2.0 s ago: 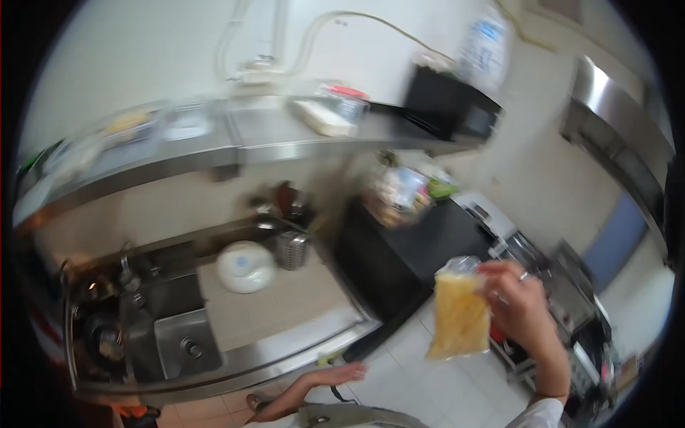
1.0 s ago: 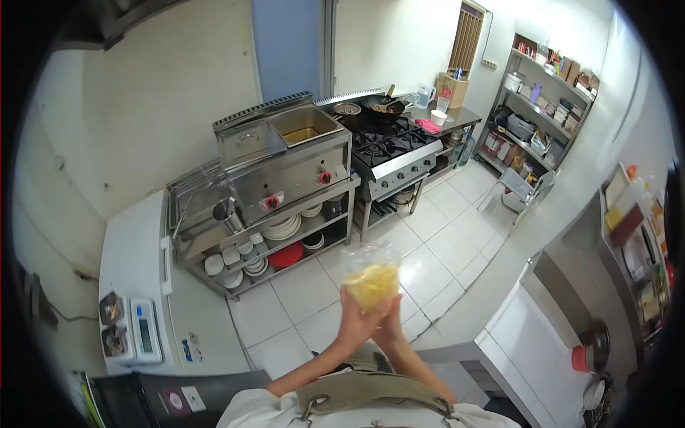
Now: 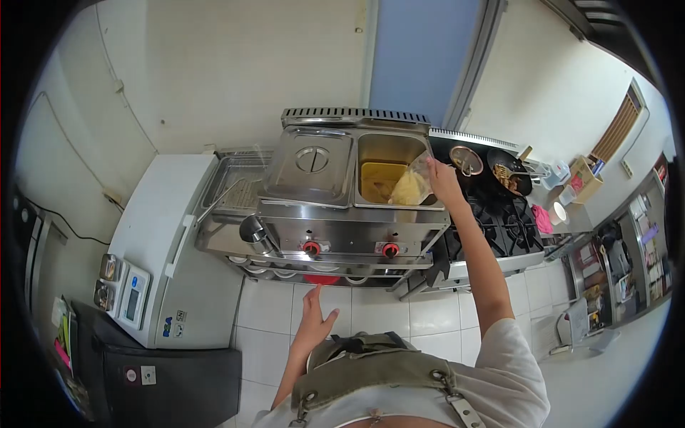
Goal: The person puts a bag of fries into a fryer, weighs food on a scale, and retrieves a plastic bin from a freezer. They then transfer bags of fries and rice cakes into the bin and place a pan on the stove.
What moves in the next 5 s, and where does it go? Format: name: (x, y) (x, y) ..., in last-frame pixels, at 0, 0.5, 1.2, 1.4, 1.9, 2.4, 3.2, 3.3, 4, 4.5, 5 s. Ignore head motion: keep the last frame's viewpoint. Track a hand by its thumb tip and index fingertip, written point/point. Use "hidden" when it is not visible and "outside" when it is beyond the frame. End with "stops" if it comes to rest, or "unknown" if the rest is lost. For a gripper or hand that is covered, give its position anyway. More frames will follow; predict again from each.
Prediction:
clear plastic bag of fries: (411, 184) (384, 205) outside outside outside outside hidden hidden hidden hidden hidden
left hand: (337, 311)/(319, 286) (340, 348)/(333, 336) outside outside outside outside outside outside (224, 420)/(227, 420) (124, 319)/(120, 321) (104, 308)/(102, 310)
right hand: (430, 159)/(429, 166) (439, 243)/(417, 219) outside outside outside outside outside outside (303, 425)/(306, 422) (186, 305)/(186, 305) (115, 258)/(117, 255)

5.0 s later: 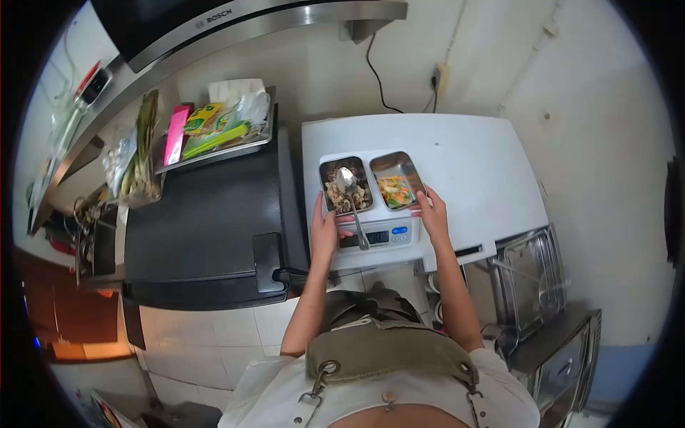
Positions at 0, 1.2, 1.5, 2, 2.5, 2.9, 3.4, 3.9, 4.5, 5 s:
steel tray of meat with spoon: (346, 185) (253, 233) (194, 225) (186, 215) stops
steel tray of sliced vegetables: (397, 181) (345, 178) (242, 197) (233, 193) stops
white digital scale: (372, 219) (372, 219) (372, 219) (372, 219) (370, 201) (368, 199) (367, 173) (403, 218) (192, 414) (50, 269)
left hand: (331, 210)/(319, 195) (222, 274)/(226, 242) (176, 260)/(178, 235) (153, 237)/(149, 225) (145, 243)/(140, 228) (148, 244)/(141, 230) (147, 250)/(139, 233) (136, 265)/(128, 246) (189, 422)/(173, 362) (72, 341)/(50, 259)
right hand: (419, 194)/(420, 185) (383, 196)/(380, 169) (267, 208)/(270, 184) (374, 247)/(390, 232) (385, 255)/(402, 243) (381, 243)/(379, 238) (386, 202)/(391, 188) (420, 242)/(434, 229) outside (66, 329)/(66, 292)

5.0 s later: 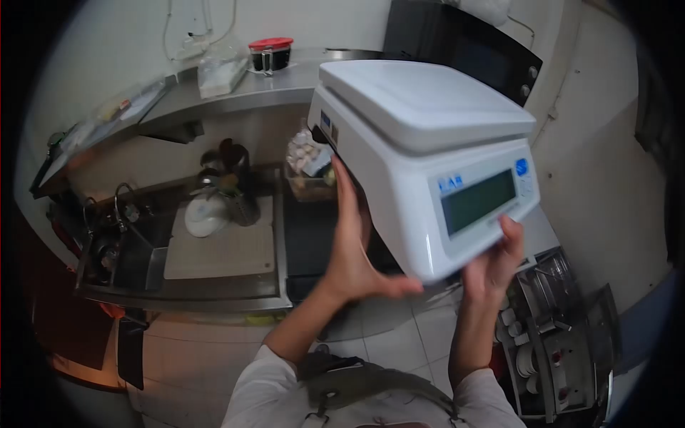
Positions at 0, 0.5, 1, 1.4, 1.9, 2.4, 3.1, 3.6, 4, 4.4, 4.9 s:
white digital scale: (423, 166) (335, 82) (344, 63) (356, 64) (401, 71) (401, 71) (401, 71) (401, 71) (401, 71) (401, 71) hidden
white chest freezer lid: (535, 235) (535, 235) (535, 235) (535, 235) (535, 235) (535, 235) (520, 222) (534, 198) (505, 165) (483, 162) (453, 166)
left hand: (420, 289)/(340, 163) (295, 140)/(280, 82) (302, 97)/(277, 70) (308, 81)/(297, 63) (336, 154)/(333, 127) (513, 288)/(516, 280) (514, 275)/(513, 268) (554, 216)/(551, 207) (551, 155)/(553, 147) (550, 150)/(556, 140) (483, 242)/(478, 233)
right hand: (505, 219)/(494, 189) (390, 117)/(400, 107) (373, 82)/(365, 83) (359, 73)/(354, 99) (482, 198)/(476, 202) (472, 379)/(470, 379) (523, 327)/(522, 329) (534, 278)/(532, 278) (537, 271)/(535, 271) (536, 260)/(533, 260) (522, 246)/(519, 245)

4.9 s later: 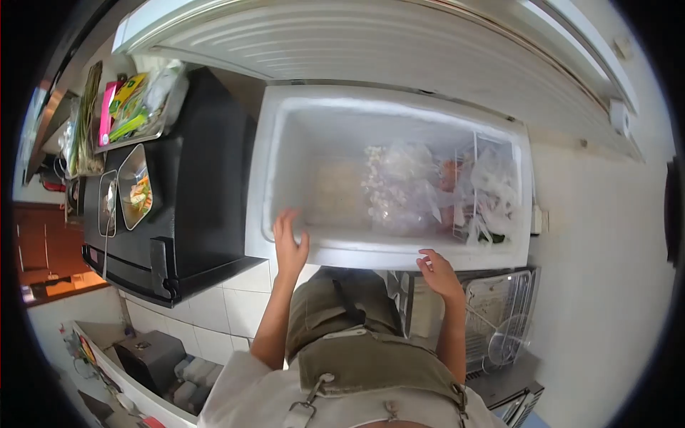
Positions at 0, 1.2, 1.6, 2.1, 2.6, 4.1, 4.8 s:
left hand: (302, 230)/(296, 210) (275, 235)/(269, 234) (275, 232)/(271, 230) stops
right hand: (419, 261)/(422, 252) (353, 215)/(353, 214) (354, 220)/(356, 217) (352, 222)/(355, 217) (351, 223)/(355, 215) (354, 215)/(359, 214) (363, 203)/(370, 203)

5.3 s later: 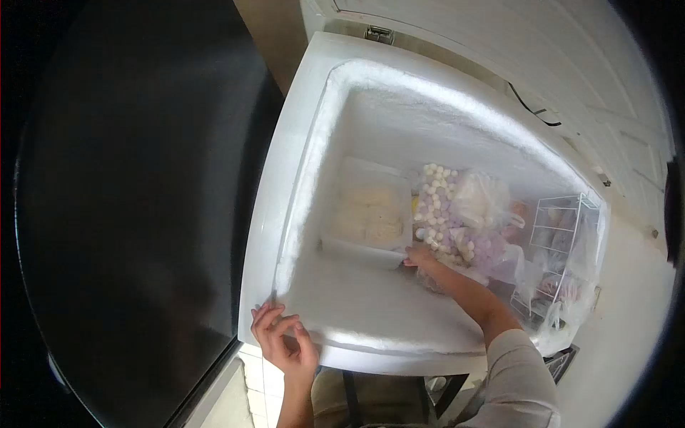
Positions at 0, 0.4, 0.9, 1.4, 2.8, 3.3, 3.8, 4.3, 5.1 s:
translucent plastic bin: (368, 216) (368, 210) (369, 210) (367, 209) (368, 208) (366, 241) (394, 282) (416, 304) outside
translucent plastic bin lid: (368, 207) (368, 207) (369, 207) (367, 206) (368, 199) (366, 221) (393, 265) (424, 278) outside
left hand: (297, 324)/(295, 321) (298, 321)/(296, 321) (298, 326)/(296, 329) (302, 321)/(297, 325) (299, 325)/(301, 324) (297, 331)/(298, 327) (361, 273)/(370, 255) (400, 288)/(422, 269) outside
right hand: (405, 247)/(406, 251) (396, 254)/(399, 257) (385, 252)/(390, 254) (385, 267)/(386, 264) (408, 237)/(403, 242) (424, 238)/(423, 242) (448, 254)/(442, 265) (494, 279)/(489, 292) outside

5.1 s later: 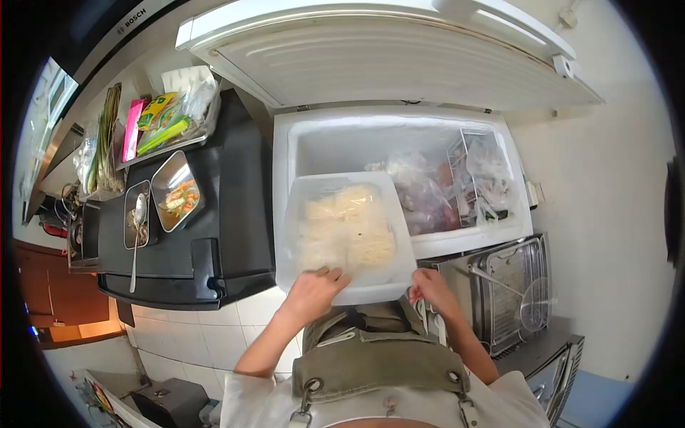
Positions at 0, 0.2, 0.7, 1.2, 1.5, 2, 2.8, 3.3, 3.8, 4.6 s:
translucent plastic bin: (345, 238) (344, 244) (330, 262) (321, 264) (324, 266) (335, 274) (340, 273) (338, 265) stops
translucent plastic bin lid: (345, 230) (345, 241) (330, 259) (321, 261) (324, 263) (336, 271) (341, 270) (339, 262) stops
left hand: (327, 292)/(339, 284) (327, 312)/(336, 305) (321, 330)/(325, 329) (318, 331)/(317, 326) (321, 327)/(326, 321) (330, 331)/(336, 325) (345, 335)/(349, 328) (347, 324)/(351, 321) (352, 320)/(355, 315) (302, 317)/(303, 317)
right hand: (415, 272)/(412, 285) (407, 294)/(407, 298) (393, 295)/(398, 290) (384, 292)/(388, 285) (370, 318)/(389, 294) (348, 322)/(387, 297) (354, 323)/(396, 306) (353, 317)/(392, 299) (354, 315)/(393, 298) (362, 316)/(404, 301)

